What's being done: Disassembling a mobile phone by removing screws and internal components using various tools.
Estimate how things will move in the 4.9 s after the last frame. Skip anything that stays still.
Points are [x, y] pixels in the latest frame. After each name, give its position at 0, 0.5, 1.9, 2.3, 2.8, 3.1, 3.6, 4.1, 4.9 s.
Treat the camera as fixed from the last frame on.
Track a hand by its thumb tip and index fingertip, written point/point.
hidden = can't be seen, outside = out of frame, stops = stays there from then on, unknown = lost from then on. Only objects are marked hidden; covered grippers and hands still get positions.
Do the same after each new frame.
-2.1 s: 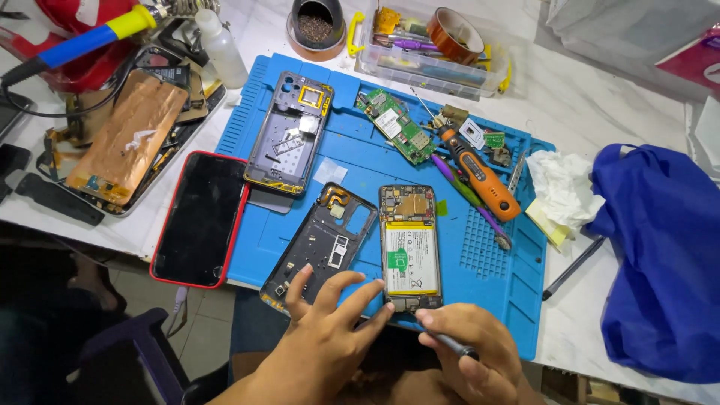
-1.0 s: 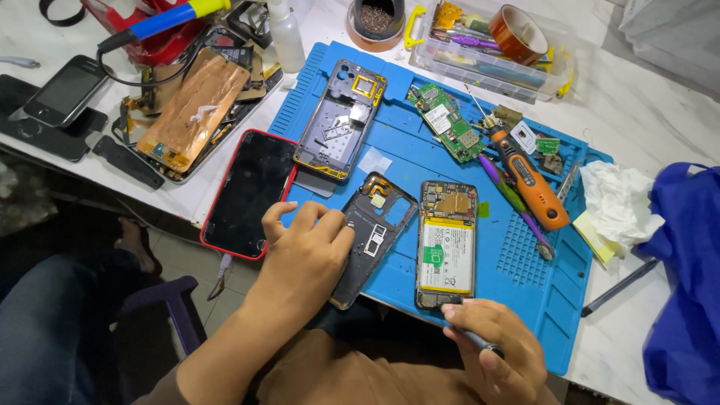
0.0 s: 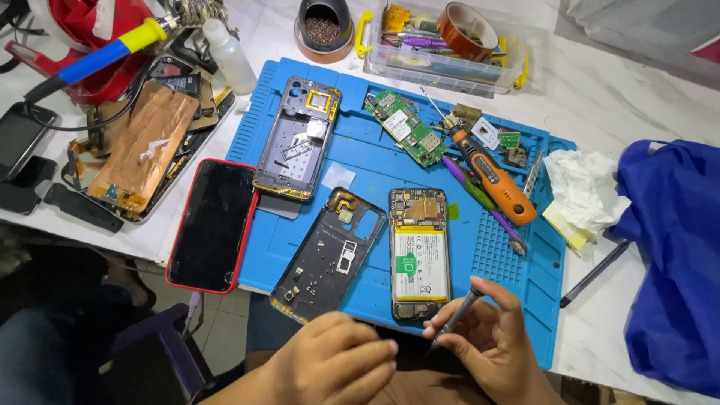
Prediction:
silver precision screwdriver: [454, 317] [444, 311] [495, 284] [491, 284] [455, 284] [432, 284] [424, 283] [412, 290] [392, 288]
black phone back cover: [328, 256] [341, 231] [342, 220] stops
left hand: [391, 372]/[393, 364] [376, 289]/[378, 287] [419, 281]/[406, 274] [419, 280]/[409, 268] [377, 268]/[394, 278] [376, 269]/[392, 277] [369, 270]/[394, 277] [356, 265]/[386, 272] [310, 280]/[325, 277]
right hand: [444, 341]/[472, 281] [429, 332]/[466, 282] [456, 289]/[545, 285] [454, 290]/[539, 287] [431, 296]/[495, 274] [415, 299]/[459, 277] [404, 296]/[438, 276] [402, 295]/[424, 289] [398, 295]/[400, 289]

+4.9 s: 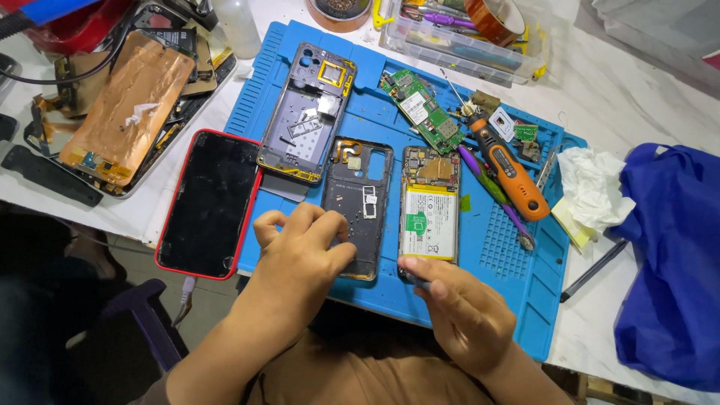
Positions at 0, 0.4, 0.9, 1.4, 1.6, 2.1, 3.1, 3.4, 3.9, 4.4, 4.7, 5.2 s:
silver precision screwdriver: [421, 283] [427, 284] [425, 285] [436, 276] [433, 282] [431, 288] [502, 328] [501, 328] [495, 306] [443, 270] [438, 269] [428, 265]
left hand: [319, 267]/[337, 265] [331, 268]/[338, 272] [318, 251]/[332, 259] [317, 260]/[335, 271] [325, 268]/[339, 272] [373, 255]/[371, 279] [406, 277]/[412, 266] [408, 278]/[411, 269] [402, 275]/[400, 258] [394, 282]/[407, 277] [390, 279]/[405, 277] [397, 279]/[400, 277]
right hand: [421, 289]/[438, 287] [411, 289]/[442, 278] [422, 292]/[435, 287] [423, 291]/[451, 262] [417, 286]/[441, 275] [412, 290]/[452, 294] [469, 323]/[577, 347] [466, 322]/[583, 345] [465, 304]/[554, 323] [429, 281]/[478, 271] [425, 279]/[470, 271] [420, 278]/[449, 266]

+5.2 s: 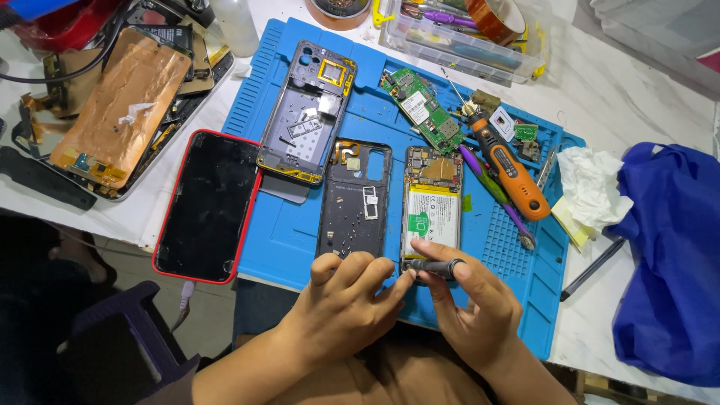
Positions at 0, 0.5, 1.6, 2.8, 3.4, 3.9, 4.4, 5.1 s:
silver precision screwdriver: [435, 267] [443, 281] [429, 273] [433, 275] [446, 277] [507, 322] [518, 328] [536, 319]
left hand: [402, 280]/[405, 279] [350, 257]/[375, 256] [328, 240]/[329, 260] [382, 246]/[370, 260] [393, 264]/[392, 267] [414, 294]/[389, 280] [419, 292]/[394, 284] [430, 281]/[427, 264]
right hand: [426, 279]/[458, 268] [417, 280]/[469, 288] [430, 284]/[453, 280] [412, 289]/[453, 281] [425, 278]/[437, 274] [592, 338]/[487, 321] [600, 345]/[492, 321] [502, 321]/[631, 355]

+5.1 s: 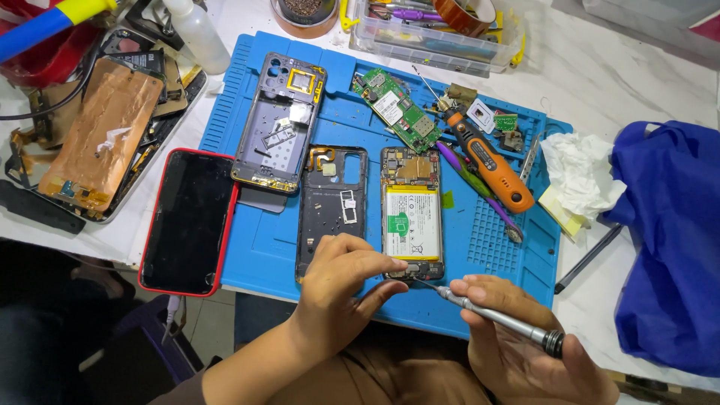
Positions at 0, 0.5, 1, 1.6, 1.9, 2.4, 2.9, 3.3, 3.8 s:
silver precision screwdriver: [497, 316] [471, 280] [471, 272] [471, 272] [465, 275] [448, 282] [455, 277] [457, 271] [482, 281]
left hand: [405, 282]/[397, 265] [399, 270]/[408, 270] [400, 273]/[407, 270] [396, 270]/[408, 269] [398, 273]/[408, 269] [398, 273]/[407, 269] [398, 273]/[405, 268] [399, 268]/[404, 268] [411, 270]/[417, 275]
right hand: [473, 319]/[579, 350] [453, 285]/[516, 283] [454, 281]/[511, 271] [456, 278]/[513, 270] [452, 282]/[503, 274] [442, 278]/[476, 288] [437, 284]/[491, 281] [453, 281]/[486, 272] [471, 288]/[523, 282]

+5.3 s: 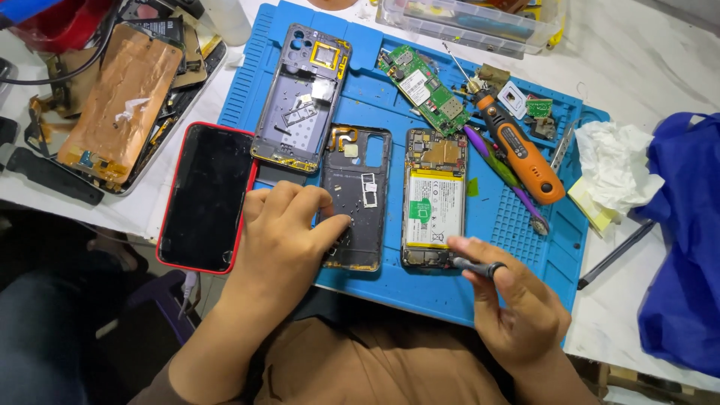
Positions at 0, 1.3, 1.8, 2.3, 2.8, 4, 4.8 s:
silver precision screwdriver: [476, 268] [490, 277] [476, 271] [491, 283] [488, 278] [556, 358] [572, 322]
left hand: [328, 223]/[336, 228] [333, 206]/[339, 229] [378, 238]/[389, 255] [442, 273]/[443, 276] [439, 266]/[438, 266] [453, 275]/[452, 275] [448, 296]/[470, 282]
right hand: [474, 275]/[504, 270] [472, 275]/[507, 279] [468, 278]/[498, 273] [464, 282]/[528, 289] [486, 283]/[518, 287] [516, 347]/[532, 333] [531, 314]/[665, 347]

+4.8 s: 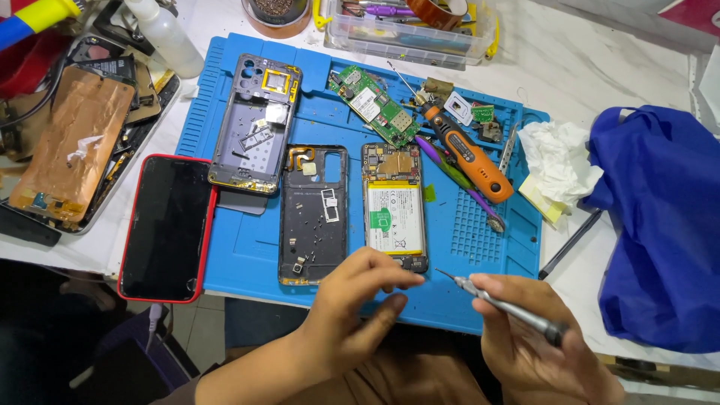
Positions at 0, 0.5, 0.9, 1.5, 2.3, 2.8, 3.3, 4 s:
silver precision screwdriver: [507, 307] [473, 284] [466, 281] [451, 285] [464, 289] [460, 277] [456, 283] [463, 282]
left hand: [401, 296]/[420, 281] [401, 274]/[413, 270] [403, 275]/[412, 270] [399, 286]/[418, 272] [405, 290]/[424, 273] [366, 274]/[387, 260] [289, 242]/[303, 241] [295, 226]/[303, 253]
right hand: [478, 305]/[577, 319] [455, 285]/[512, 292] [450, 287]/[501, 285] [446, 284]/[435, 272] [462, 293]/[461, 278] [455, 288]/[474, 272] [437, 283]/[477, 286] [446, 284]/[482, 280]

